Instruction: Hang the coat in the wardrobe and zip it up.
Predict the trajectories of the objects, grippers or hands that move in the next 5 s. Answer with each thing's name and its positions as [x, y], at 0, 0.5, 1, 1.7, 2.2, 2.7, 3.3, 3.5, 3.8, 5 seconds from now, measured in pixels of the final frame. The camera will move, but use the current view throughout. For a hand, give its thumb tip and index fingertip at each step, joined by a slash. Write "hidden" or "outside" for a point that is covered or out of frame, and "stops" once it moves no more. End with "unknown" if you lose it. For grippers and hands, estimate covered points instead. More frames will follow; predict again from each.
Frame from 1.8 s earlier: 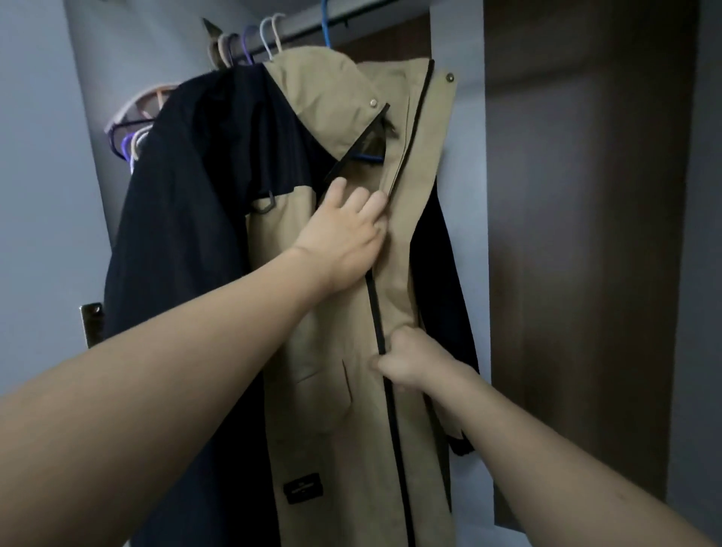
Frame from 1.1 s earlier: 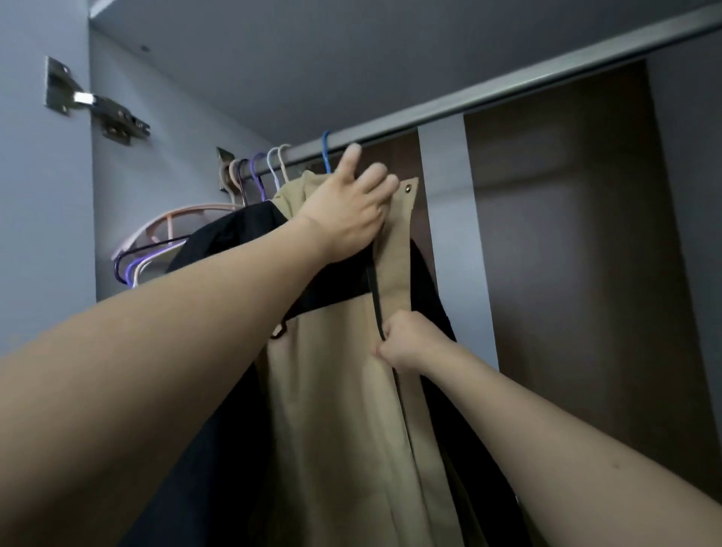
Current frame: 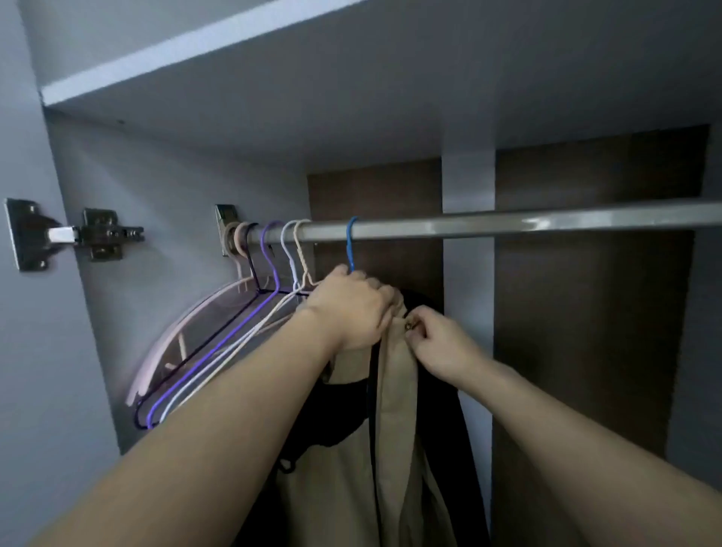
tan and black coat: [355, 474] [340, 470] [346, 472] [350, 452] [346, 465] [349, 464] [356, 457] [352, 464] [326, 463] outside
left hand: [395, 305]/[388, 290] [366, 318]/[368, 325] [385, 344]/[367, 332] [376, 335]/[373, 329] [376, 350]/[366, 353] [377, 342]/[372, 336] [378, 339]/[366, 341] [366, 348]/[359, 332] outside/[397, 509] outside
right hand: [406, 328]/[403, 326] [395, 332]/[392, 320] [390, 337]/[384, 336] [406, 341]/[393, 335] [393, 353]/[382, 344] [386, 339]/[385, 342] [395, 335]/[387, 326] [407, 336]/[398, 303] [423, 478]/[427, 440] outside

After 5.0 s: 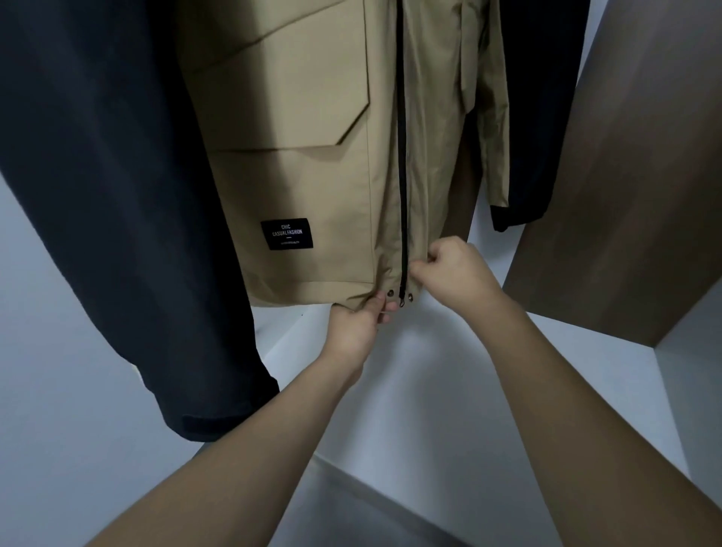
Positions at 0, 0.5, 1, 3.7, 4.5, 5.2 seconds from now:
tan and black coat: [327, 102] [346, 106] [356, 109] outside hidden hidden
left hand: [379, 291]/[389, 292] [415, 303]/[406, 286] [415, 270]/[402, 262] outside unknown
right hand: [414, 263]/[436, 275] [409, 227]/[401, 255] [458, 276]/[447, 281] unknown

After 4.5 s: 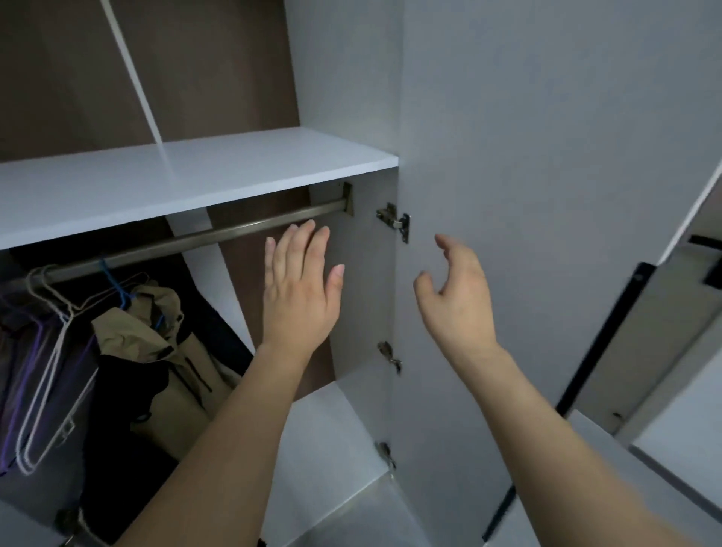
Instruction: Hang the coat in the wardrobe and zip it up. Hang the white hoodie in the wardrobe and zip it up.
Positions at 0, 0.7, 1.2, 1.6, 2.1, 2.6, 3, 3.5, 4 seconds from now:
left hand: [334, 264]/[321, 230] outside outside unknown
right hand: [427, 270]/[439, 233] outside outside unknown

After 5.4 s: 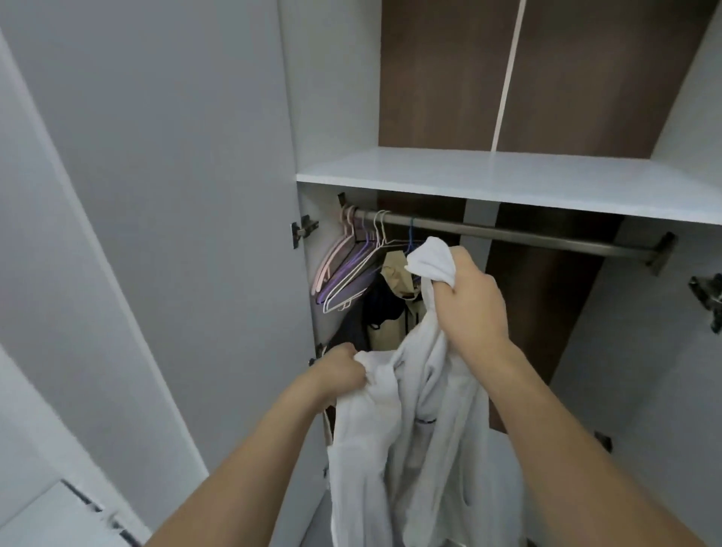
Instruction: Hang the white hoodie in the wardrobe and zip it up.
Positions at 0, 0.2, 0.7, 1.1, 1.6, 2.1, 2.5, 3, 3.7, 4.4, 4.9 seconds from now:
white hoodie with red stripes: [417, 417] [428, 393] [437, 343] [443, 354] [446, 386] [463, 397] [489, 413] [521, 413] [527, 441] [503, 386] [521, 381]
peach hanger: [381, 250] [381, 250] [378, 232] [376, 218] [354, 244] [389, 294] [434, 306] [459, 330] [493, 359] [491, 274] [495, 240]
left hand: [355, 372]/[359, 367] [378, 371]/[381, 365] [364, 267]/[359, 263] [366, 249]/[365, 256] [342, 261]/[327, 286] [374, 286]/[351, 319] [406, 293]/[378, 328] [429, 301]/[417, 332] [464, 331]/[451, 361] [446, 265]/[436, 276] [469, 414]/[425, 395]
right hand: [440, 271]/[437, 256] [453, 259]/[454, 247] [453, 239]/[453, 236] [469, 245]/[468, 244] [467, 274]/[460, 274] [501, 269]/[490, 266] [538, 284]/[527, 283] [563, 273]/[546, 275] [557, 299]/[539, 299] [527, 259]/[550, 270] [530, 220]/[543, 237]

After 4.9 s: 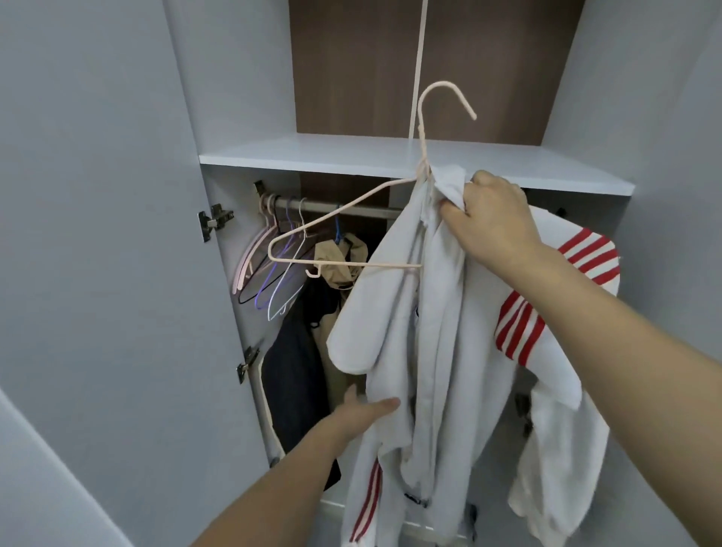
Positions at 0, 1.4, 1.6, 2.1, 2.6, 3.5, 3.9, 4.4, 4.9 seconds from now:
white hoodie with red stripes: [451, 355] [402, 351] [405, 342] [405, 354] [386, 351] [391, 361] [406, 348] [371, 351] [358, 317]
peach hanger: [415, 214] [412, 225] [434, 209] [419, 201] [401, 232] [416, 253] [444, 231] [386, 238] [373, 215]
left hand: [405, 396]/[362, 384] [393, 183]/[396, 187] [360, 224]/[395, 203] [372, 245]/[373, 229] [383, 212]/[397, 216] [353, 280]/[340, 286] [379, 218]/[360, 233] [354, 268]/[347, 265] [356, 242]/[350, 237]
right hand: [447, 193]/[460, 209] [427, 237]/[443, 260] [458, 217]/[469, 246] [430, 248]/[442, 261] [422, 236]/[416, 241] [443, 235]/[439, 236] [456, 225]/[458, 216] [396, 279]/[398, 285] [389, 270]/[395, 273]

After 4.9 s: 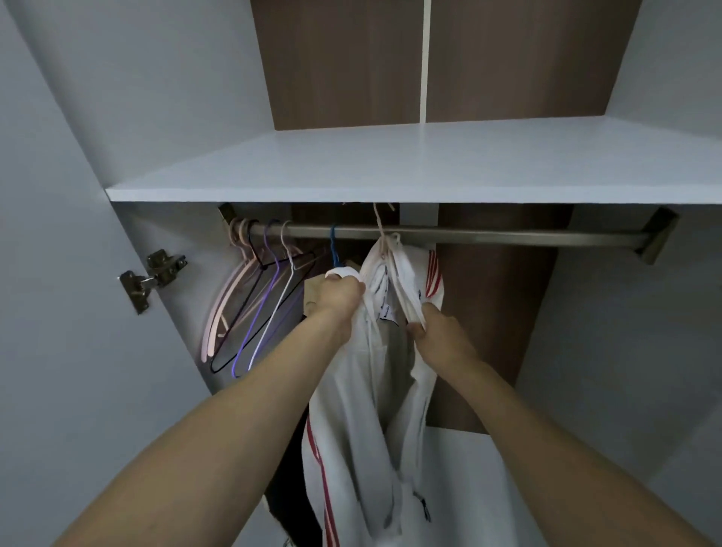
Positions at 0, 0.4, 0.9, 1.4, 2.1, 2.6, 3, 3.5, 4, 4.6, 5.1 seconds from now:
white hoodie with red stripes: [372, 395] [375, 390] [371, 409] [362, 400] [360, 434] [363, 444] [362, 450] [365, 469] stops
peach hanger: [384, 254] [388, 291] [389, 327] hidden hidden hidden hidden hidden hidden hidden hidden
left hand: [360, 285]/[352, 277] [358, 296]/[352, 303] [389, 379]/[375, 350] [369, 465]/[372, 439] [371, 531]/[367, 512] [386, 513]/[384, 510] [399, 533]/[395, 520] [392, 522]/[389, 518] [388, 503]/[389, 518] [385, 499]/[384, 505] [392, 509]/[391, 527]
right hand: [412, 319]/[420, 322] [416, 361]/[417, 348] [403, 402]/[401, 402] [407, 434]/[403, 422] [416, 474]/[410, 474] [411, 500]/[406, 494] [408, 510]/[404, 508] [408, 520]/[408, 519] [402, 515]/[399, 511] stops

